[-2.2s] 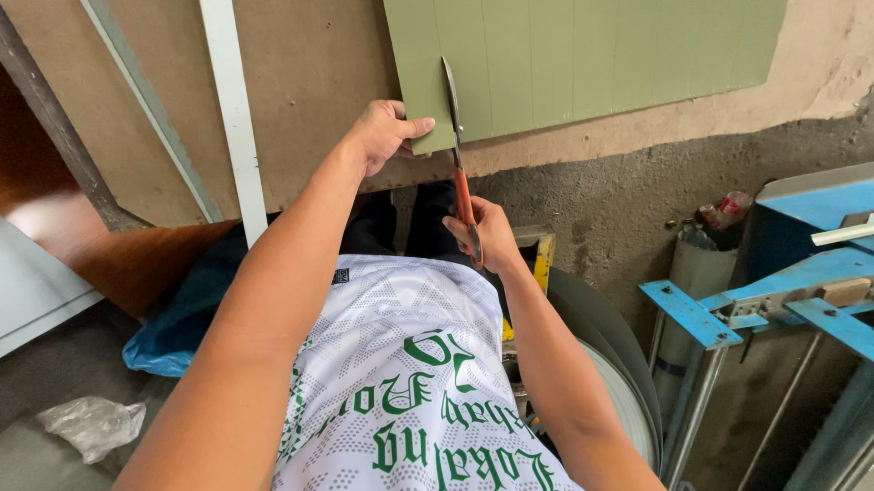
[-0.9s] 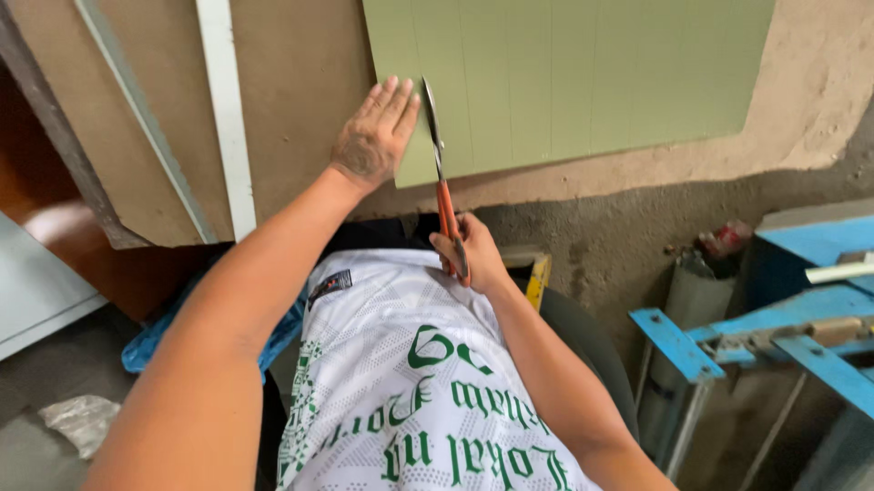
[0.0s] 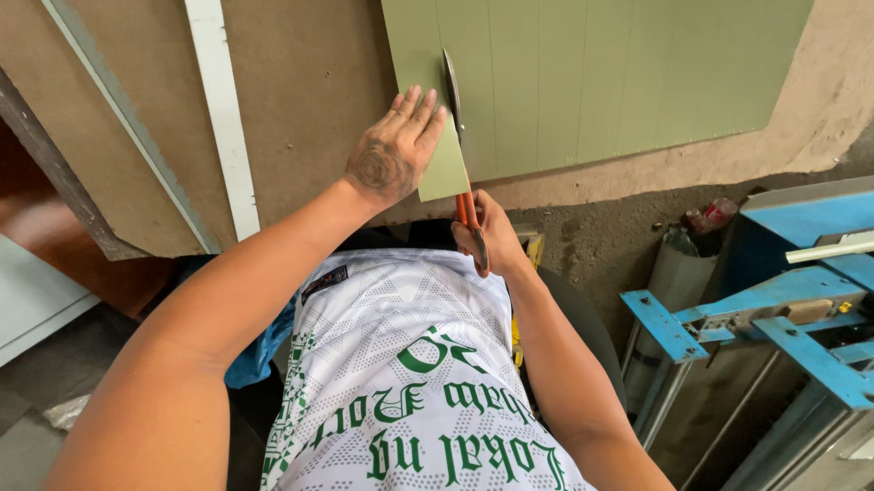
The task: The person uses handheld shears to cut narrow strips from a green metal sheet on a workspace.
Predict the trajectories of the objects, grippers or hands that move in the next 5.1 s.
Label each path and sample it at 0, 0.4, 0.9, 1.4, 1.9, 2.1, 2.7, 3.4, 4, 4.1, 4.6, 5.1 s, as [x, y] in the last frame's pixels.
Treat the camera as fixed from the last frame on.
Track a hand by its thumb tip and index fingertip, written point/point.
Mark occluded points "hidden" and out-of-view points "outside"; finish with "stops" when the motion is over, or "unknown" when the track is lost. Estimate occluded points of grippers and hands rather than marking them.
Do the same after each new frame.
orange-handled metal shears: [462, 161] [462, 158] [460, 130] [459, 130] [453, 105] [454, 108] [455, 88] [451, 62] [447, 51] [445, 42] [442, 45] [432, 18]
large green metal sheet: [594, 82] [596, 74] [595, 75] [592, 67] [585, 63] [587, 62] [589, 59] [596, 40] [596, 35] [595, 37] [596, 27] [593, 13]
left hand: [426, 139]/[436, 107] [421, 145]/[438, 107] [428, 149]/[441, 113] [422, 153]/[441, 113] [429, 154]/[441, 111] [419, 154]/[441, 112] [425, 158]/[445, 112] [415, 159]/[449, 114] [421, 172]/[454, 125] [443, 176]/[448, 121] [416, 168]/[448, 122] [448, 182]/[447, 121]
right hand: [455, 226]/[459, 213] [446, 218]/[463, 212] [450, 208]/[462, 194] [445, 198]/[460, 191] [452, 183]/[456, 167] [446, 182]/[455, 169] [445, 152]/[457, 138] [457, 122]/[464, 114] [453, 111]/[457, 95] [457, 103]/[461, 90] [438, 105]/[444, 99] [440, 74]/[440, 68]

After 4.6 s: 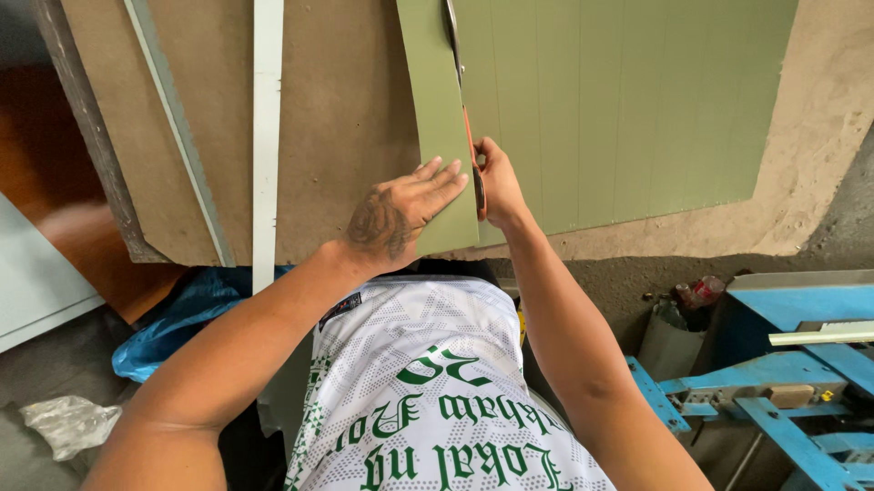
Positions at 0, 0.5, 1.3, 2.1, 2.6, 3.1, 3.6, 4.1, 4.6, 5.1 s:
orange-handled metal shears: [464, 106] [458, 83] [448, 54] [447, 34] [451, 38] [451, 14] outside [447, 4] outside [457, 88]
large green metal sheet: [598, 112] [594, 104] [610, 93] [616, 90] [619, 87] [621, 76] [625, 73] [618, 77] [619, 79] [616, 45]
narrow green metal strip: hidden hidden [427, 114] [430, 114] [427, 104] [424, 95] [421, 97] [416, 95] [417, 84] [357, 94]
left hand: [427, 213]/[461, 176] [455, 230]/[459, 176] [446, 245]/[448, 180] [452, 262]/[454, 191] [446, 259]/[451, 195] [446, 264]/[451, 201] [444, 291]/[454, 222] [438, 286]/[445, 221] [423, 277]/[440, 215] [373, 255]/[392, 218]
right hand: [454, 158]/[461, 152] [459, 131]/[460, 126] [453, 109]/[456, 100] [452, 80]/[457, 79] [446, 97]/[463, 87] [447, 75]/[457, 63] [446, 48]/[461, 38] [455, 64]/[459, 50] [454, 46]/[452, 51] [441, 140]/[463, 148]

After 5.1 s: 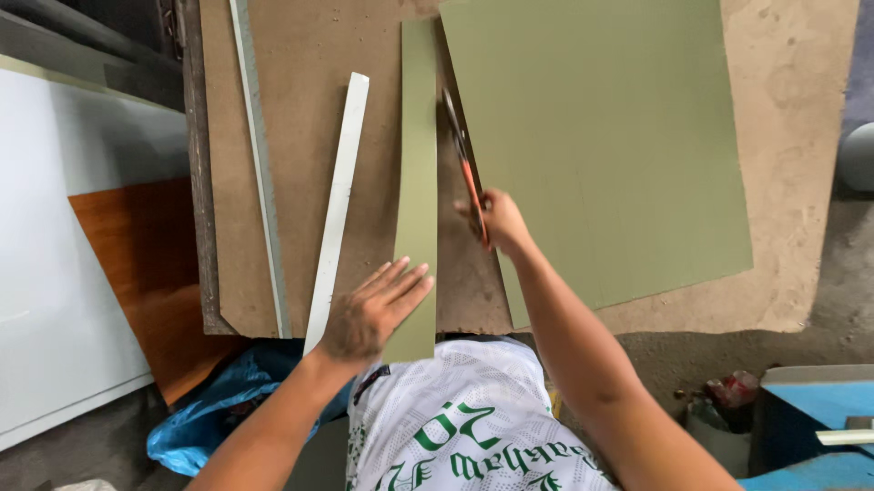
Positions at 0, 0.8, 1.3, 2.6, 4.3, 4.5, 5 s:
orange-handled metal shears: [466, 164] [469, 263] [468, 255] [470, 254] [415, 306] [439, 327] [522, 333]
narrow green metal strip: [418, 188] [419, 360] stops
long white metal strip: [337, 215] [337, 215] [337, 215] [225, 47] hidden hidden hidden
left hand: [413, 307]/[427, 275] [408, 277]/[371, 226] [411, 251]/[370, 216] [276, 149]/[251, 127] [412, 218]/[388, 171] [442, 230]/[420, 183] [531, 350]/[526, 313]
right hand: [454, 206]/[471, 212] [469, 309]/[484, 314] [462, 306]/[486, 309] [456, 305]/[482, 309] [433, 353]/[444, 336] [460, 382]/[471, 359] [521, 380]/[531, 369]

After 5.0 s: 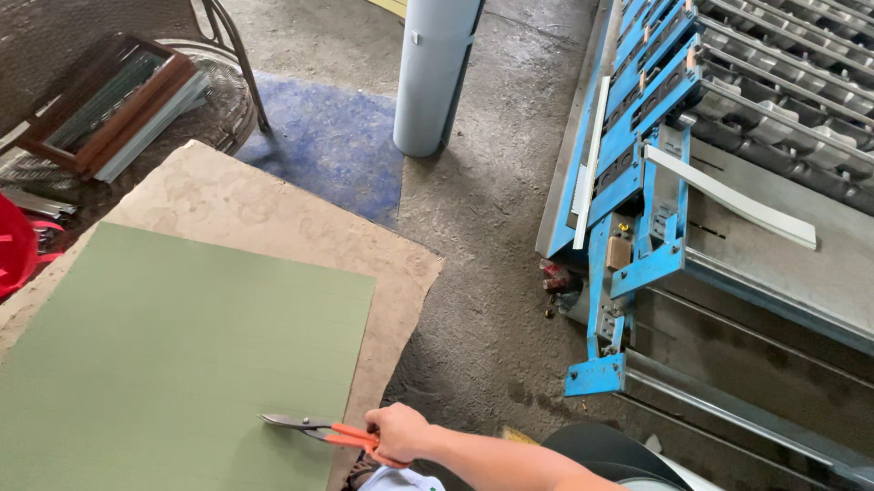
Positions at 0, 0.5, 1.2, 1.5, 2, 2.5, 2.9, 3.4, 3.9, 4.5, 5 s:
orange-handled metal shears: [332, 432] [332, 428] [334, 435] [349, 385] [379, 447] [357, 449] [355, 449] [351, 448] [352, 446] [351, 445] [332, 444]
large green metal sheet: [184, 366] [184, 366] [184, 366] [205, 349] [227, 373] [246, 374] stops
left hand: [355, 427]/[335, 412] [385, 410]/[371, 399] [281, 424]/[272, 428] [266, 456]/[266, 460] [250, 461]/[259, 465] [256, 456]/[265, 462] [253, 457]/[263, 460] [255, 455]/[266, 460] [258, 453]/[266, 461] [253, 454]/[265, 466] [255, 456]/[265, 459]
right hand: [371, 451]/[371, 434] [385, 449]/[393, 440] [379, 450]/[378, 436] [387, 421]/[384, 403] [420, 467]/[407, 454] [402, 473]/[402, 469] [402, 470]/[395, 470] [392, 474]/[396, 470] [401, 471]/[394, 465] [393, 475]/[394, 467] [378, 473]/[375, 465]

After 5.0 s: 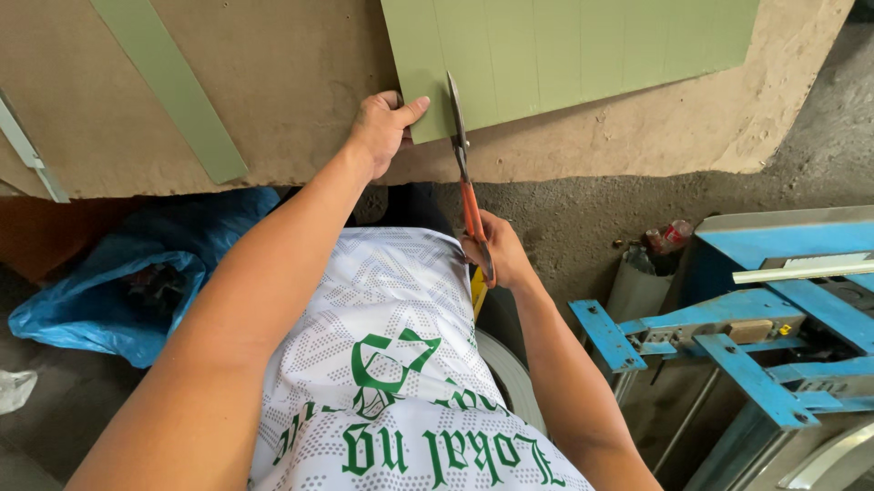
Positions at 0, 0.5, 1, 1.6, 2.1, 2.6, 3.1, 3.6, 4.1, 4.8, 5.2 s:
orange-handled metal shears: [466, 177] [464, 178] [461, 160] [460, 146] [460, 135] [462, 138] [461, 121] [461, 119] [456, 99] stops
large green metal sheet: [563, 55] [563, 49] [561, 47] [560, 46] [562, 43] [567, 45] [565, 48] [564, 41] [564, 34] [571, 33] [565, 15]
left hand: [425, 99]/[425, 110] [424, 101]/[421, 113] [422, 101]/[426, 108] [424, 107]/[429, 113] [425, 106]/[433, 110] [427, 110]/[434, 115] [431, 120]/[442, 125] [431, 124]/[442, 129] [430, 128]/[443, 135] stops
right hand: [460, 241]/[463, 232] [454, 236]/[461, 231] [455, 225]/[459, 215] [452, 204]/[471, 196] [453, 200]/[467, 179] [452, 201]/[468, 183] [452, 189]/[464, 169] [452, 182]/[468, 174] [455, 173]/[465, 161] [457, 180]/[461, 161] [453, 164]/[462, 148]

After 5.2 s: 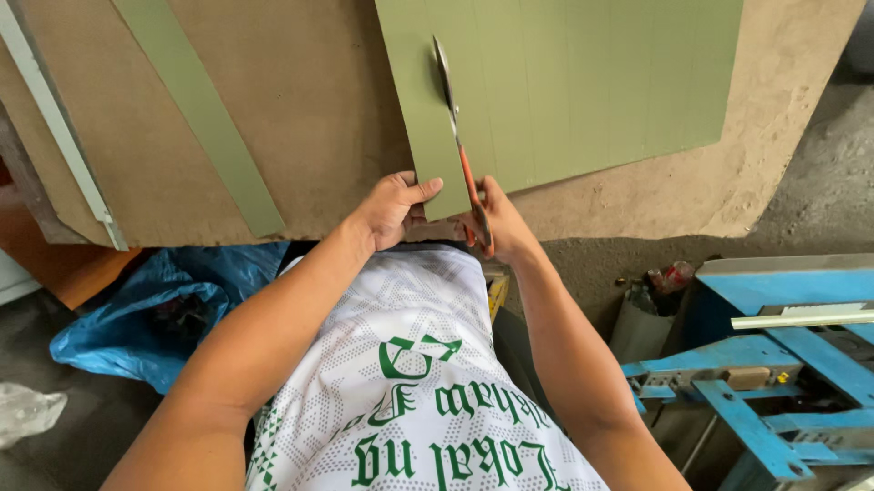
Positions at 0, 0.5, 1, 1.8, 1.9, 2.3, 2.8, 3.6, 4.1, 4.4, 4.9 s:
orange-handled metal shears: [460, 145] [461, 123] [458, 94] [454, 68] [454, 70] [456, 74] [444, 45] [445, 22] outside outside outside
large green metal sheet: [560, 87] [566, 91] [570, 85] [567, 84] [563, 80] [568, 75] [559, 70] [569, 57] [569, 47] stops
left hand: [438, 175]/[449, 182] [438, 176]/[452, 185] [440, 182]/[449, 190] [439, 187]/[448, 192] [438, 185]/[446, 192] [435, 187]/[441, 196] [428, 190]/[435, 200] [432, 193]/[440, 203] [439, 200]/[447, 209] [434, 201]/[442, 210] [439, 214]/[449, 224]
right hand: [453, 206]/[463, 192] [451, 183]/[461, 171] [456, 160]/[463, 148] [449, 131]/[459, 115] [444, 126]/[456, 112] [451, 131]/[467, 119] [441, 102]/[453, 93] [443, 88]/[453, 76] [442, 47]/[458, 44] [441, 62]/[453, 50] [451, 16]/[457, 20]

